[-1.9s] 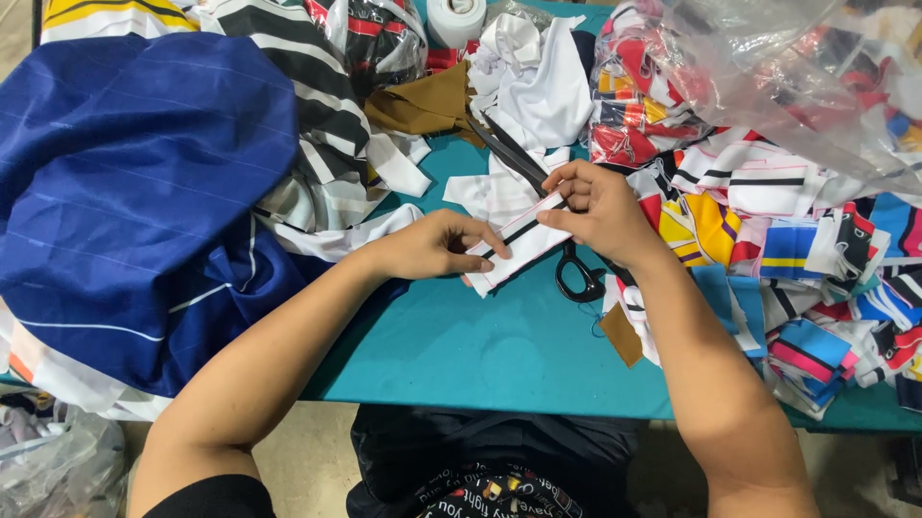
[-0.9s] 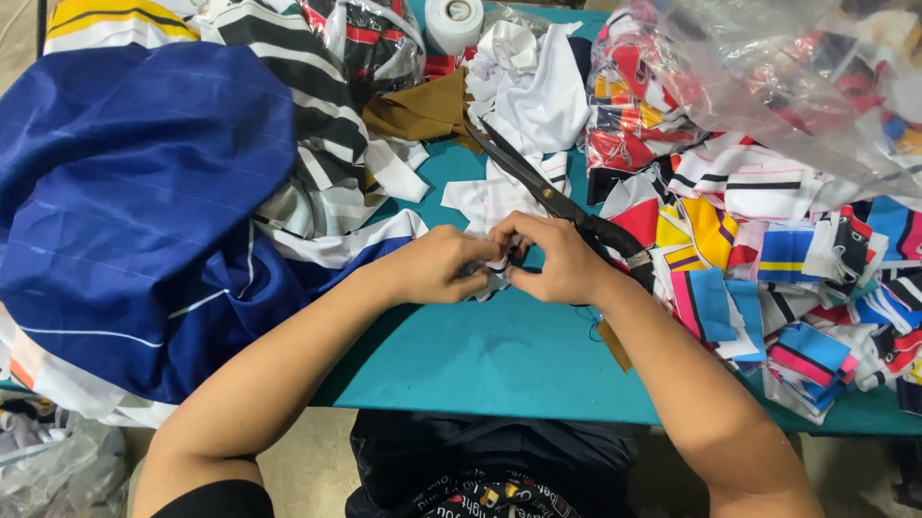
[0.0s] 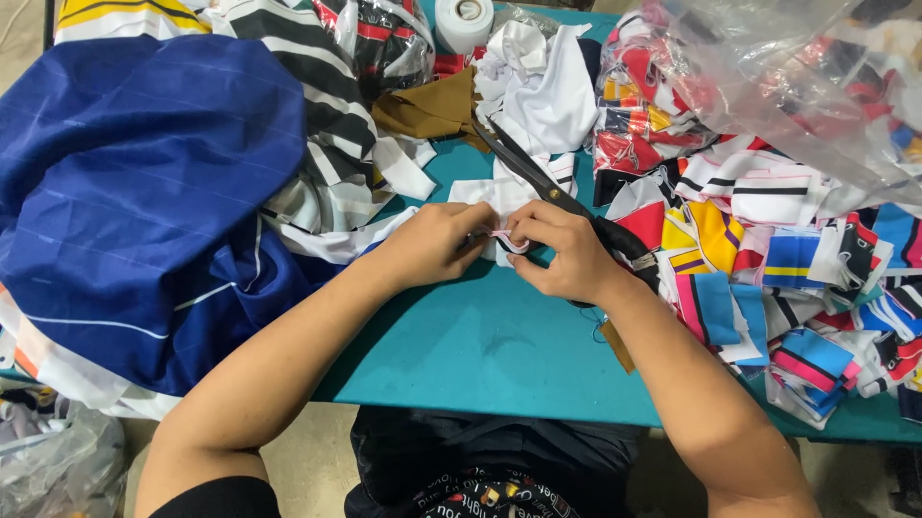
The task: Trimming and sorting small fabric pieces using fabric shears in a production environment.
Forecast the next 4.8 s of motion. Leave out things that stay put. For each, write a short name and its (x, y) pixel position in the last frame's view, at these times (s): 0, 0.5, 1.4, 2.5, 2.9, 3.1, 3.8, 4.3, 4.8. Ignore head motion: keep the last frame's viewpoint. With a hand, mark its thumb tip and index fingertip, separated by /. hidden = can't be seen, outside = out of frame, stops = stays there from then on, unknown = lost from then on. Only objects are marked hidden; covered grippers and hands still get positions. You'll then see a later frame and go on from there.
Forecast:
left hand: (482, 242)/(492, 226) (498, 249)/(499, 237) (507, 261)/(523, 211) (483, 227)/(494, 202) (511, 277)/(525, 239) (508, 271)/(516, 241) (499, 262)/(501, 255) (498, 256)/(505, 248) (501, 253)/(508, 243)
right hand: (509, 249)/(514, 251) (510, 260)/(533, 264) (507, 253)/(512, 255) (514, 252)/(517, 253) (508, 265)/(515, 270) (509, 264)/(515, 268) (518, 267)/(508, 246) (523, 256)/(520, 251) (533, 235)/(528, 221)

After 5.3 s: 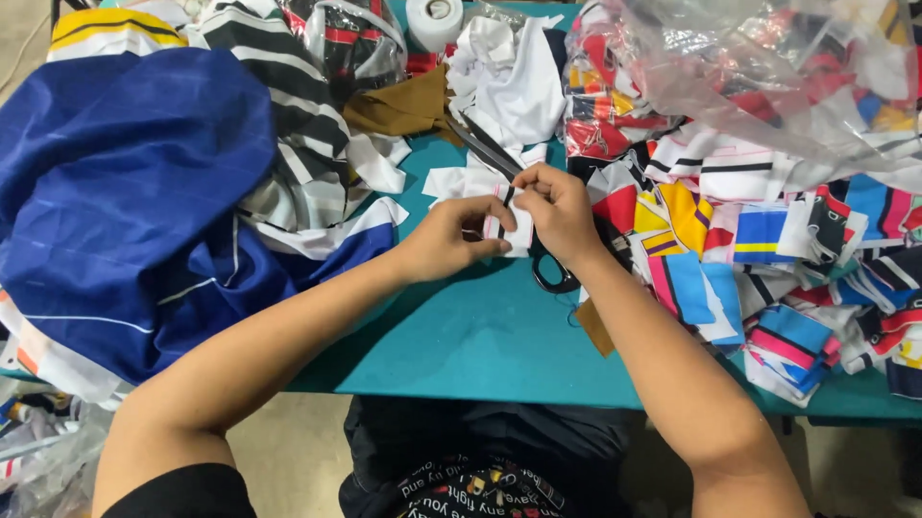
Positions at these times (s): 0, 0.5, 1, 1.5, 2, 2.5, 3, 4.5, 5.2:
white fabric cuff with black stripe: (511, 219) (524, 193) (512, 202) (498, 198) (489, 195) (491, 196) (493, 191) (492, 188) (549, 158)
left hand: (508, 242)/(514, 228) (523, 224)/(534, 211) (509, 221)/(518, 218) (491, 207)/(500, 205) (491, 191)/(497, 196) (489, 200)/(499, 198) (491, 195)/(497, 194) (480, 185)/(471, 156) (541, 149)/(537, 145)
right hand: (521, 196)/(512, 191) (534, 180)/(526, 174) (528, 188)/(522, 183) (511, 186)/(504, 182) (501, 201)/(491, 197) (500, 187)/(498, 185) (497, 188)/(500, 179) (495, 193)/(494, 178) (565, 159)/(555, 152)

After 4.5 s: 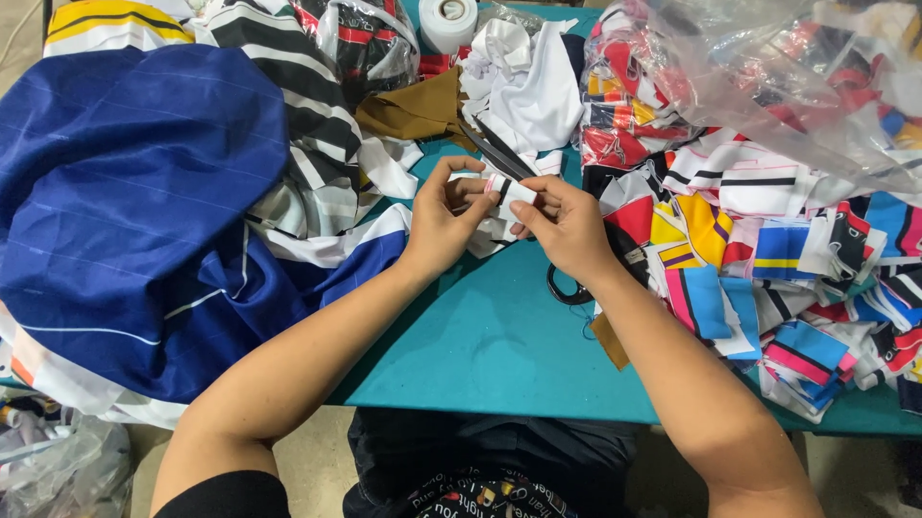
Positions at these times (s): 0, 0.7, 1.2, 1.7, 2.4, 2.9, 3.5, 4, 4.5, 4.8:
white fabric cuff with black stripe: (509, 199) (571, 172) (549, 171) (570, 163) outside hidden hidden hidden hidden hidden
left hand: (497, 195)/(488, 166) (565, 163)/(558, 158) (545, 167)/(530, 181) (554, 172)/(544, 197) (566, 199)/(546, 211) (566, 200)/(548, 212) (559, 178)/(558, 183) (532, 186)/(564, 184) (565, 214)/(574, 209) (564, 215)/(571, 213)
right hand: (512, 204)/(511, 188) (588, 173)/(578, 166) (561, 172)/(555, 167) (578, 169)/(578, 158) outside/(905, 165) (645, 275)/(652, 215) (581, 207)/(582, 184) (551, 215)/(561, 195) (658, 189)/(659, 187) (711, 191)/(707, 195)

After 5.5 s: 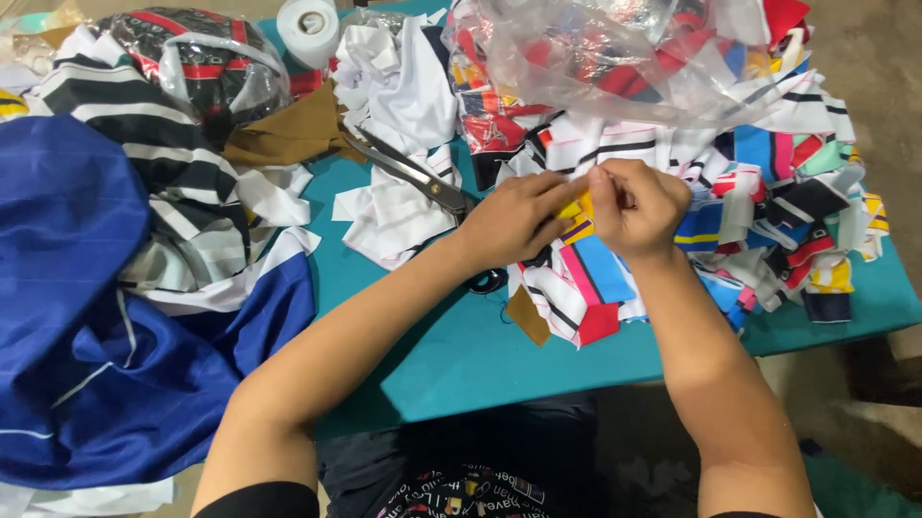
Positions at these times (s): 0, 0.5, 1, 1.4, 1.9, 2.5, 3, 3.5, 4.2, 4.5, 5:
black and red printed fabric strip: hidden hidden hidden hidden hidden hidden (659, 160) (643, 173) (570, 172) (471, 141) (443, 176)
blue fabric piece with yellow stripe: (699, 226) (699, 226) (699, 226) (699, 226) (699, 226) (707, 220) (659, 248) (659, 248) (616, 202) (623, 194) (582, 178)
white and pink fabric piece with black stripe: (634, 148) (621, 147) (535, 179) (649, 182) hidden hidden hidden hidden hidden hidden hidden
light blue, pink and black fabric piece: hidden hidden hidden hidden hidden hidden (669, 217) (656, 223) (650, 218) (659, 204) (653, 206)
left hand: (570, 221)/(588, 180) (595, 193)/(607, 175) (494, 184)/(496, 156) (593, 296)/(624, 225) (658, 216)/(697, 181) (667, 176)/(634, 191) (640, 214)/(646, 205) (616, 228)/(593, 235) (555, 149)/(553, 191) (379, 124)/(401, 171) (408, 183)/(409, 210)
right hand: (605, 160)/(597, 173) (624, 158)/(620, 175) (566, 175)/(565, 168) (667, 204)/(682, 176) (684, 271)/(670, 250) (677, 248)/(684, 245) (690, 160)/(685, 151) (681, 179)/(674, 172) (637, 190)/(628, 173) (652, 176)/(639, 164) (605, 184)/(614, 130)

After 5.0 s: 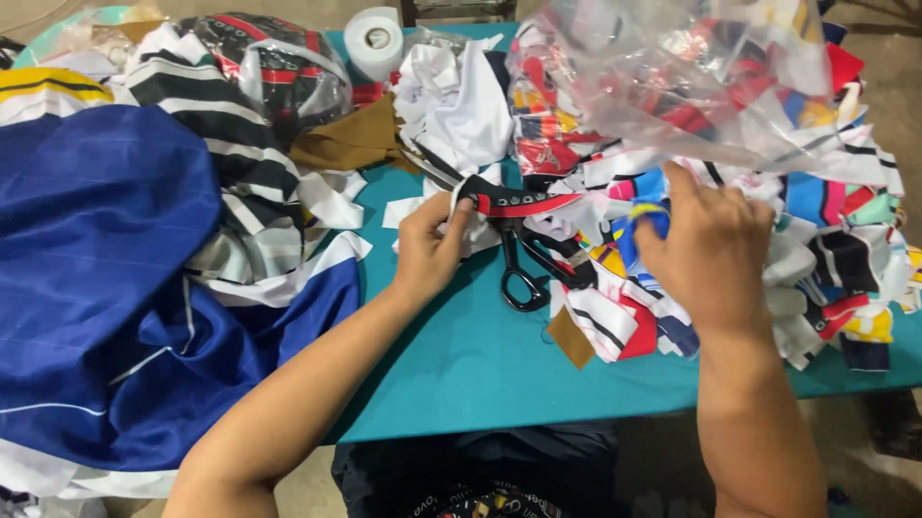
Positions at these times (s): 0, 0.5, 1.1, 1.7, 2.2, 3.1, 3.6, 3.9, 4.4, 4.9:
black and red printed fabric strip: (504, 200) (483, 235) (486, 211) (474, 202) (489, 264) (489, 263) (498, 217) (499, 231) (537, 208) (526, 208)
blue fabric piece with yellow stripe: (648, 216) (610, 257) stops
left hand: (466, 203)/(462, 228) (485, 237)/(461, 261) (452, 198)/(438, 181) (439, 200)/(455, 192) (449, 239)/(469, 211) (490, 240)/(481, 230) (497, 263)/(487, 246) (491, 235)/(460, 182) (487, 241)/(489, 234) (490, 249)/(487, 182)
right hand: (655, 219)/(671, 168) (479, 238)/(468, 216) (505, 204)/(483, 198) (508, 188)/(499, 190) (499, 218)/(480, 213) (490, 245)/(486, 218) (494, 213)/(487, 151) (491, 245)/(471, 160) (515, 218)/(506, 162) (507, 204)/(509, 146)

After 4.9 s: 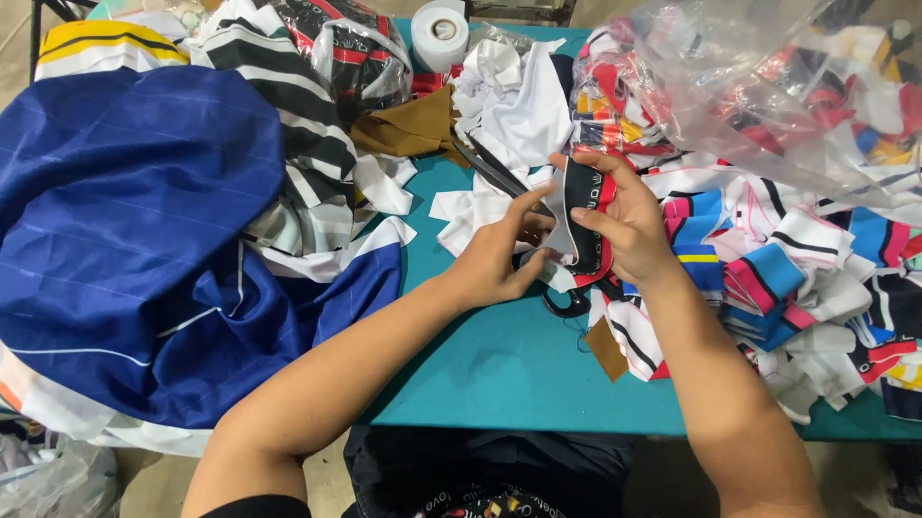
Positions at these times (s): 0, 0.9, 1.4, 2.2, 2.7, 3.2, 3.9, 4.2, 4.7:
black and red printed fabric strip: (586, 216) (577, 238) (567, 233) (519, 226) (507, 197) (499, 186) (455, 163) (453, 164) (435, 162)
left hand: (541, 253)/(551, 186) (543, 248)/(569, 254) (545, 262)/(543, 261) (508, 228)/(530, 207) (505, 218)/(499, 150) (499, 207)/(476, 153) (459, 179)/(417, 144) (460, 181)/(423, 139) (442, 170)/(399, 136)
right hand: (567, 210)/(576, 152) (563, 227)/(561, 171) (567, 206)/(564, 172) (546, 219)/(554, 198) (526, 246)/(531, 234) (499, 227)/(501, 220) (527, 246)/(519, 207) (525, 250)/(521, 218) (531, 258)/(532, 218)

